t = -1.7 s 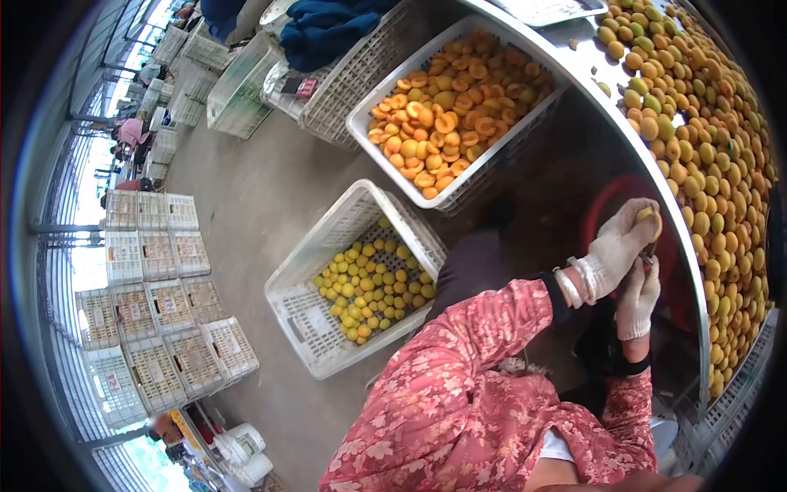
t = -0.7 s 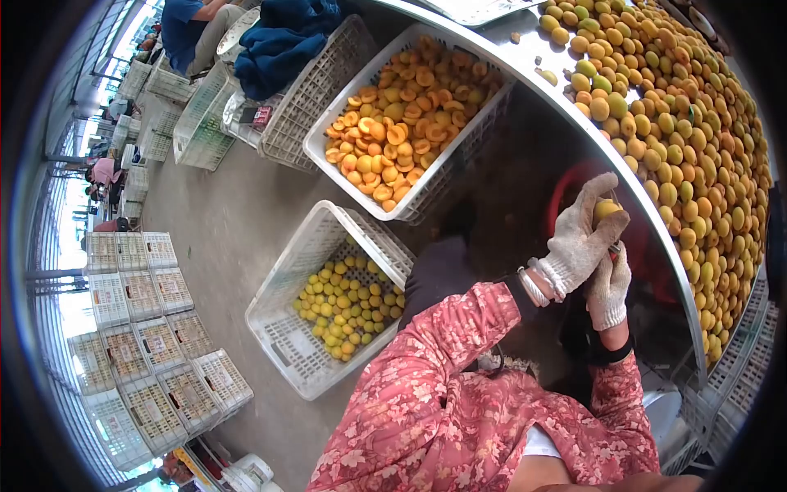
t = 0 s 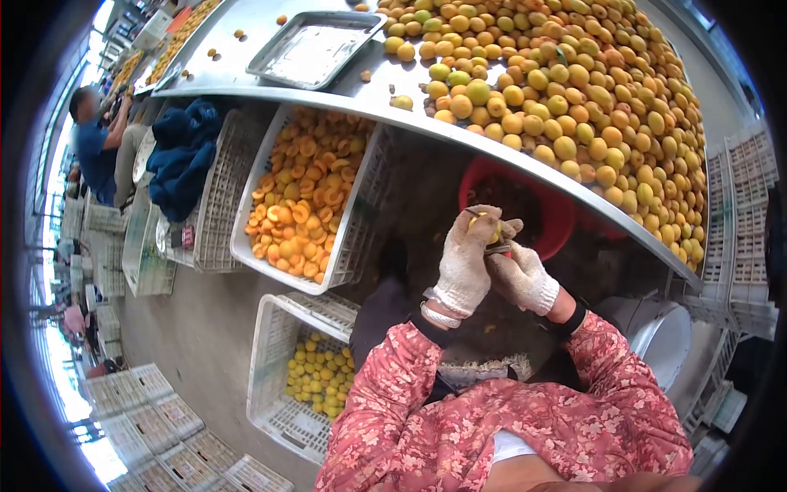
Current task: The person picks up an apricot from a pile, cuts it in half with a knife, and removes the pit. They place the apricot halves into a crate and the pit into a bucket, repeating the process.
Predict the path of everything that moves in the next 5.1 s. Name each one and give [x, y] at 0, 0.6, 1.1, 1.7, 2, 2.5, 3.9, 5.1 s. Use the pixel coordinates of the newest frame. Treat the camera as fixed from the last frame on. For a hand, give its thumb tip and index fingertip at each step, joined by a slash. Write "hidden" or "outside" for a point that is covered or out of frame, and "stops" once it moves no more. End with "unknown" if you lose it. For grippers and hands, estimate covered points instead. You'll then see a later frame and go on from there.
curved knife with red handle: [497, 247] [530, 242] [531, 244] [552, 228] [565, 217] [633, 206] [609, 196] [570, 191]
yellow apricot: [488, 230] [517, 223] [522, 233] [528, 232] [533, 228] [533, 247] [537, 262] [457, 216]
left hand: [488, 219]/[497, 213] [526, 233]/[521, 203] [530, 247]/[526, 214] [524, 234]/[524, 220] [535, 244]/[528, 216] [534, 247]/[536, 230] [546, 273]/[545, 248] [458, 204]/[462, 201]
right hand: [490, 257]/[479, 251] [520, 253]/[536, 214] [524, 259]/[533, 204] [536, 236]/[535, 200] [550, 214]/[540, 223] [619, 194]/[606, 186] [589, 188]/[589, 185] [551, 197]/[558, 182]

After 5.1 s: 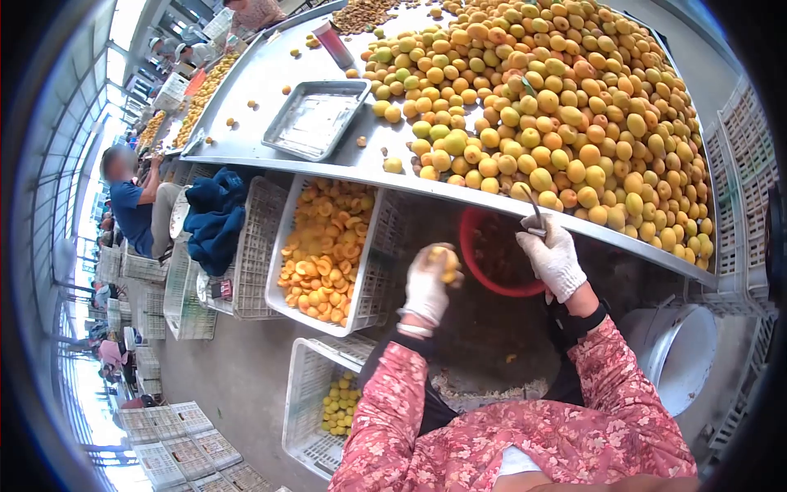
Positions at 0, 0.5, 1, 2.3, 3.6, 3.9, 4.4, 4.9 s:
curved knife with red handle: [540, 223] [550, 219] [558, 209] [479, 268] [476, 287] [474, 288] [478, 282] [476, 278]
yellow-orange apricot: [440, 160] [440, 160] hidden [461, 267] [450, 276] [446, 275] [452, 269] [455, 264]
left hand: [442, 251]/[448, 246] [335, 226]/[338, 221] [454, 170]/[438, 149] [442, 253]/[470, 255] [416, 258]/[461, 267] [411, 255]/[461, 268] [461, 274]/[457, 241] [437, 259]/[469, 247]
right hand: [521, 232]/[528, 217] [528, 231]/[528, 224] [538, 222]/[540, 214] [477, 287]/[482, 281] [472, 304]/[474, 301] [468, 305]/[473, 297] [470, 299]/[480, 292] [465, 297]/[473, 286]

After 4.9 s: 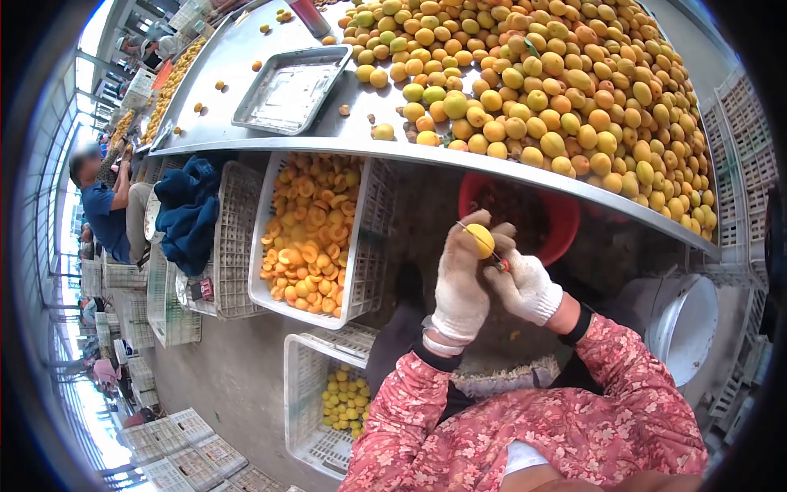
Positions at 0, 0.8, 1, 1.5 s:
left hand: [458, 237]/[488, 220] [463, 241]/[477, 215] [488, 250]/[477, 211] [485, 243]/[495, 218]

